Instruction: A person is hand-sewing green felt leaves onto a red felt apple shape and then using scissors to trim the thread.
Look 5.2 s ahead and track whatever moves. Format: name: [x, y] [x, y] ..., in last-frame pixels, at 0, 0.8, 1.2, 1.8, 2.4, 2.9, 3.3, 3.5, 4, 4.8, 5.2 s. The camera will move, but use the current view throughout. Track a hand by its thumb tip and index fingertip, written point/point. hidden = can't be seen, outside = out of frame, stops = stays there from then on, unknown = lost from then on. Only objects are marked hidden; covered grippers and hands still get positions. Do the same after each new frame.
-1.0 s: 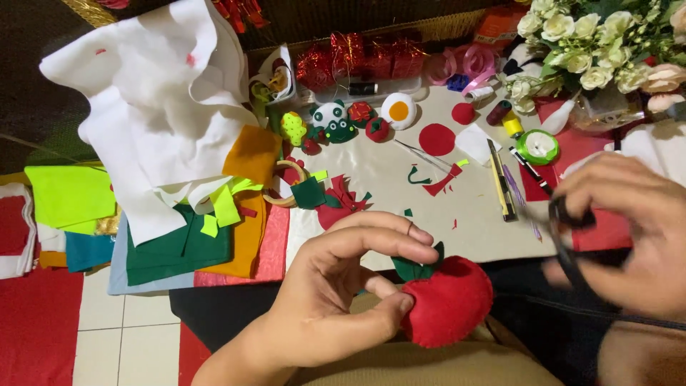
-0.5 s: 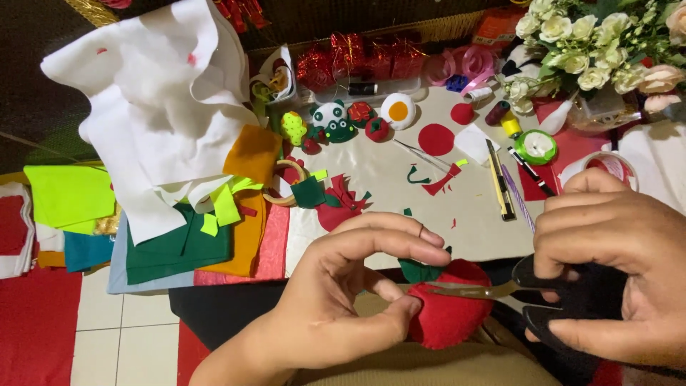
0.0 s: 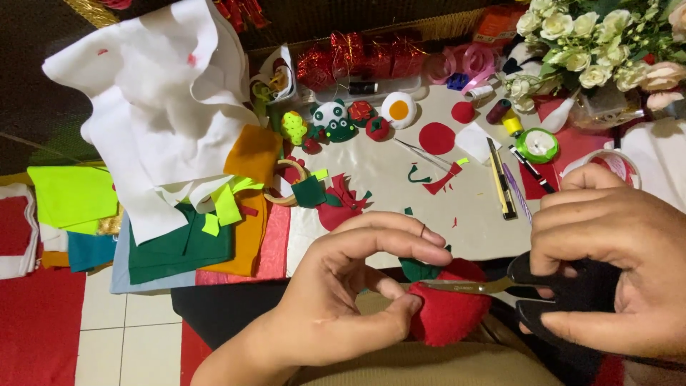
red felt apple with green leaves: [447, 300] [447, 305] [450, 305] [450, 305] [450, 307] [453, 308] [439, 292] [441, 270] [424, 266] [415, 250] [415, 251]
black-handled scissors: [502, 289] [500, 290] [498, 290] [503, 292] [500, 291] [501, 292] [570, 241] [509, 227] [509, 231] [494, 236] [494, 231]
sewing needle with thread: [421, 231] [423, 234] [424, 235] [423, 235] [427, 237] [428, 239] [407, 226] [402, 208] [397, 212] [376, 213] [373, 216]
left hand: [418, 299]/[440, 258] [418, 300]/[443, 262] [420, 301]/[442, 261] [419, 302]/[441, 263] [422, 304]/[447, 266] [423, 306]/[449, 266] [408, 292]/[428, 252] [409, 267]/[420, 224] [417, 254]/[412, 212] [401, 234]/[374, 207] [400, 235]/[371, 210]
right hand: [527, 313]/[560, 300] [527, 314]/[563, 298] [525, 311]/[558, 302] [533, 317]/[566, 297] [529, 312]/[560, 296] [528, 314]/[560, 298] [553, 302]/[542, 224] [459, 283]/[484, 219] [440, 249]/[481, 214] [431, 235]/[473, 212] [430, 235]/[473, 211]

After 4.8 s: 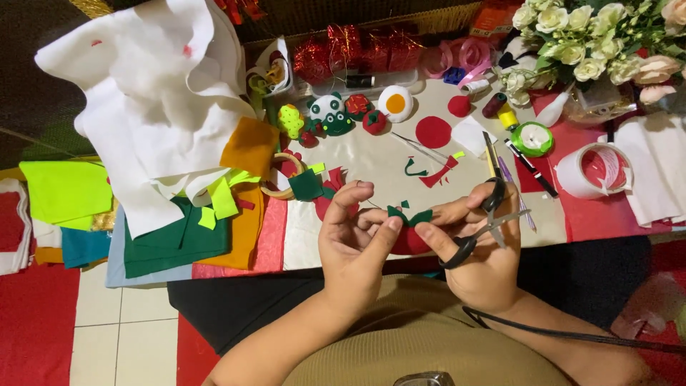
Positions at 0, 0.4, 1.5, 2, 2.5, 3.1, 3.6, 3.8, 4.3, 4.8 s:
red felt apple with green leaves: [409, 235] [409, 235] [415, 221] [411, 221] [405, 217] [397, 185] [389, 180] stops
black-handled scissors: [488, 224] [488, 219] [501, 204] [489, 213] [475, 207] [431, 166] [462, 172] [446, 179] [444, 172] [444, 172]
sewing needle with thread: [372, 204] [368, 206] [373, 196] hidden hidden hidden hidden [369, 207] [381, 226] [441, 168]
left hand: [396, 224]/[369, 198] [395, 225]/[367, 200] [399, 231]/[374, 187] [407, 230]/[379, 188] [400, 226]/[371, 185] [319, 198]/[318, 178] [330, 232]/[337, 222] [347, 242]/[359, 228] [370, 246]/[376, 237] [383, 201]/[374, 185]
right hand: [425, 225]/[467, 201] [425, 225]/[467, 200] [435, 216]/[469, 205] [420, 223]/[468, 197] [415, 221]/[455, 198] [409, 180]/[435, 160] [452, 199]/[479, 161] [443, 193]/[469, 168] [395, 229]/[393, 228] [467, 187]/[452, 168]

